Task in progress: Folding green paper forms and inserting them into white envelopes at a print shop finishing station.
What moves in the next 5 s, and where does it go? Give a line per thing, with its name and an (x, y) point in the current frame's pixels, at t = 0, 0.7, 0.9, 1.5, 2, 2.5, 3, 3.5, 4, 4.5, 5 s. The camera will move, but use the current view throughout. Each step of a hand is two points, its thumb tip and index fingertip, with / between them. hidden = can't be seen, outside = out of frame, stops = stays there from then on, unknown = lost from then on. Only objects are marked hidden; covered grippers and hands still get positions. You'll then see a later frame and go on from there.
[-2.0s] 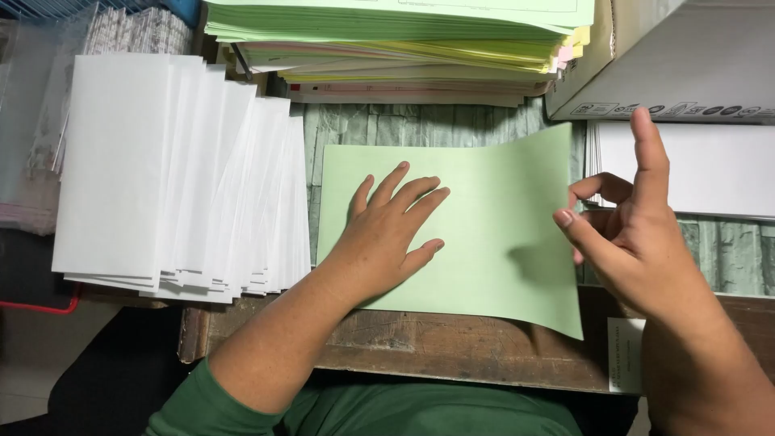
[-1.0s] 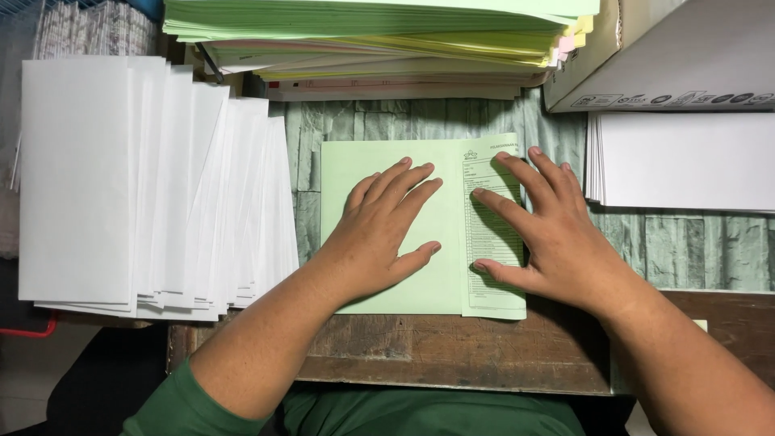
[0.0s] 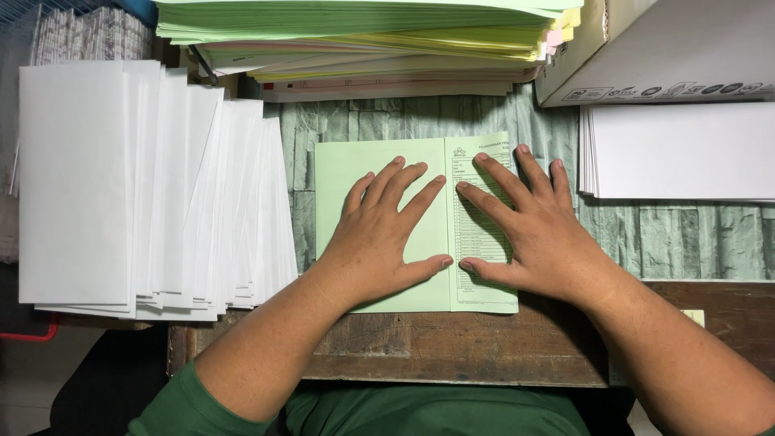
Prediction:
green printed paper form: (419, 225) (420, 225) (420, 225) (419, 225) (408, 225) (404, 225) (405, 225) (402, 227) (404, 227) (407, 227) (435, 197)
left hand: (447, 260)/(442, 180) (458, 281)/(450, 181) (457, 280)/(451, 181) (457, 281)/(449, 182) (446, 284)/(438, 182) (442, 284)/(436, 182) (443, 284)/(436, 182) (442, 285)/(434, 182) (442, 285)/(436, 183) (443, 283)/(433, 176) (448, 247)/(383, 131)
right hand: (464, 267)/(460, 186) (463, 268)/(459, 185) (463, 268)/(460, 185) (464, 269)/(461, 185) (466, 280)/(458, 187) (482, 304)/(463, 199) (477, 293)/(464, 184) (507, 370)/(481, 268) (477, 263)/(480, 181) (493, 245)/(495, 173) (522, 224)/(515, 202)

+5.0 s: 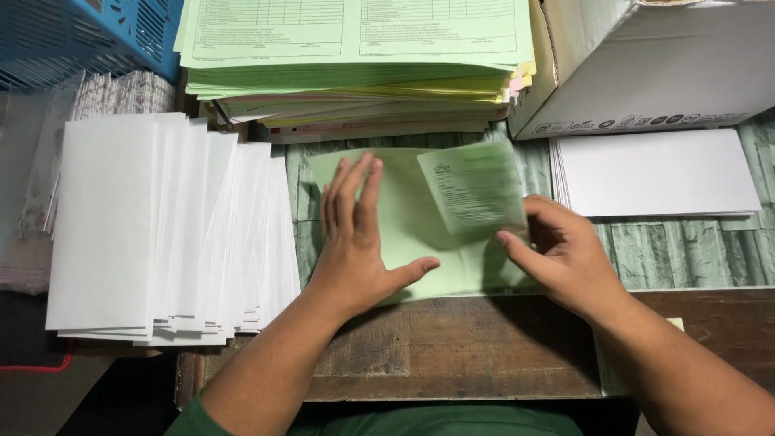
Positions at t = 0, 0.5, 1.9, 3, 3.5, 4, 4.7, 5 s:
green printed paper form: (424, 220) (425, 224) (430, 239) (424, 240) stops
left hand: (438, 265)/(375, 165) (231, 310)/(251, 190) (414, 285)/(410, 207) (434, 286)/(426, 209) (436, 289)/(426, 210) stops
right hand: (503, 242)/(495, 223) (510, 246)/(490, 237) (466, 267)/(463, 215) (462, 291)/(463, 196) (463, 292)/(463, 196) (466, 312)/(466, 221) (461, 269)/(460, 194) (449, 232)/(477, 164)

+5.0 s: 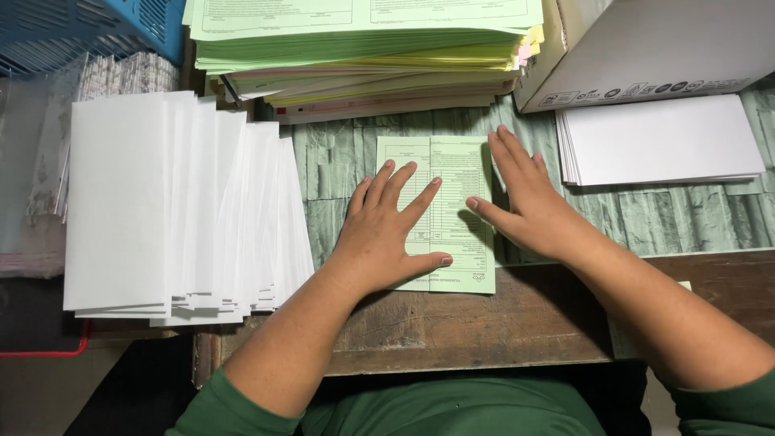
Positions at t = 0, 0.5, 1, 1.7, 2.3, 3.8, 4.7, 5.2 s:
green printed paper form: (436, 214) (431, 207) (443, 210) (453, 218) (456, 224) (455, 225) (456, 227) (472, 207)
left hand: (451, 262)/(437, 183) (454, 254)/(417, 151) (317, 158)/(387, 172) (426, 210)/(437, 203) (448, 239)/(454, 199) (464, 259)/(434, 171) (437, 279)/(432, 240) (410, 220)/(404, 178)
right hand: (462, 204)/(487, 136) (484, 225)/(489, 152) (506, 204)/(508, 208) (484, 229)/(477, 201) (485, 248)/(481, 184) (467, 262)/(461, 187) (471, 250)/(464, 188) (496, 216)/(479, 186)

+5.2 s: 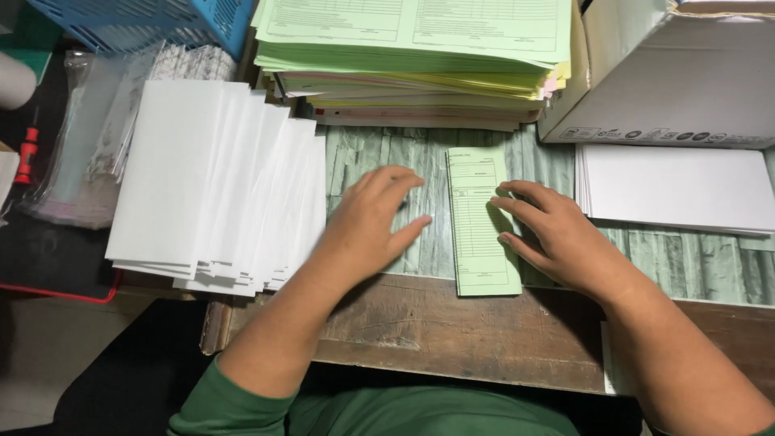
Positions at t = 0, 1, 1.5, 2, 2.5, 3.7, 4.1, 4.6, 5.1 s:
green printed paper form: (482, 222) (479, 219) (480, 221) (508, 277) (508, 277) (508, 277) (508, 277) (508, 277) hidden
white envelope: (678, 188) (677, 181) (675, 178) (605, 241) (471, 194) (488, 208) (496, 200) stops
left hand: (421, 223)/(421, 184) (465, 264)/(474, 222) (466, 267)/(474, 223) (478, 271)/(490, 209) (444, 196)/(455, 188) (432, 198)/(422, 171) (435, 189)/(440, 170) (481, 257)/(452, 157) (462, 256)/(429, 145)
right hand: (504, 232)/(491, 202) (641, 229)/(634, 197) (656, 219)/(643, 201) (680, 194)/(728, 175) (520, 236)/(559, 162) (539, 235)/(525, 220) (502, 237)/(504, 220) (488, 235)/(497, 220) (500, 226)/(547, 180)

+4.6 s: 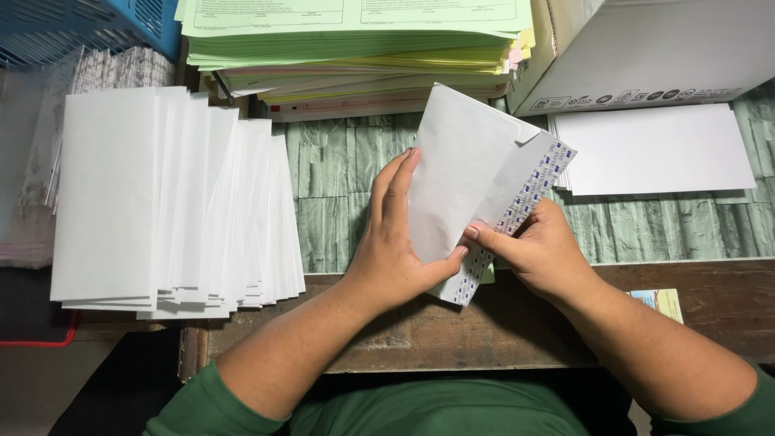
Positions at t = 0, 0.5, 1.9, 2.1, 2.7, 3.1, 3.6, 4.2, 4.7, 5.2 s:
green printed paper form: (488, 274) hidden (474, 219) (501, 223) (515, 219) (518, 230) (529, 243) (535, 254) (532, 256) (530, 234)
white envelope: (473, 191) (470, 195) (371, 170) (374, 170) (378, 170) stops
left hand: (459, 252)/(416, 151) (438, 255)/(390, 141) (377, 214)/(318, 128) (379, 217)/(322, 129) (377, 216)/(325, 128) (379, 217)/(327, 127) (381, 215)/(327, 128) (383, 216)/(334, 129) stops
right hand: (464, 229)/(471, 211) (475, 217)/(519, 164) (498, 252)/(441, 230) (482, 262)/(475, 232) (490, 233)/(502, 176) (496, 262)/(491, 178) (498, 272)/(516, 156) (512, 283)/(520, 159) (510, 288)/(514, 165) (524, 237)/(537, 139)

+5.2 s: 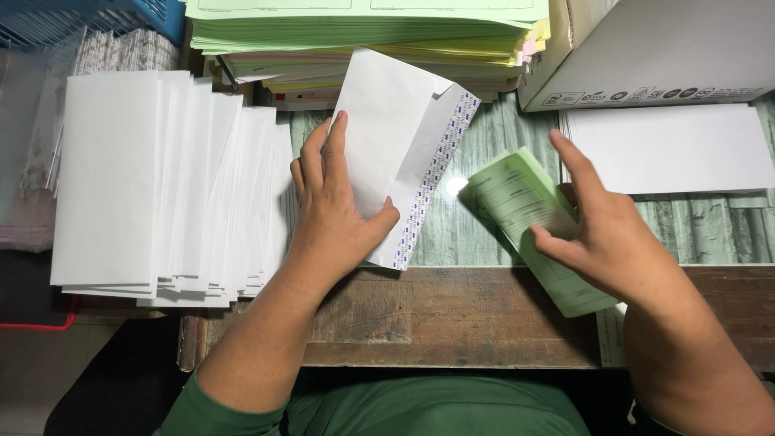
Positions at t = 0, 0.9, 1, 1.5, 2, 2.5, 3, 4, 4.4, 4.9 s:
green printed paper form: (541, 231) (526, 224) (545, 196) (491, 161) (511, 173) (500, 185) (495, 188) (514, 181) (500, 189) (487, 199)
white envelope: (391, 157) (387, 160) (391, 164) (397, 159) (404, 159) (419, 160) (422, 160) (450, 168) (433, 183) (446, 192)
left hand: (389, 206)/(342, 118) (385, 202)/(333, 120) (391, 202)/(338, 124) (413, 202)/(348, 127) (420, 207)/(347, 126) (432, 213)/(362, 127) (437, 215)/(361, 130) (445, 215)/(374, 131) (411, 184)/(418, 157) (424, 191)/(420, 151)
right hand: (534, 235)/(552, 134) (549, 245)/(540, 212) (557, 234)/(548, 235) (522, 217)/(493, 195) (496, 249)/(491, 196) (487, 233)/(481, 201) (485, 231)/(482, 188) (493, 233)/(493, 184) (508, 214)/(543, 125) (499, 213)/(518, 149)

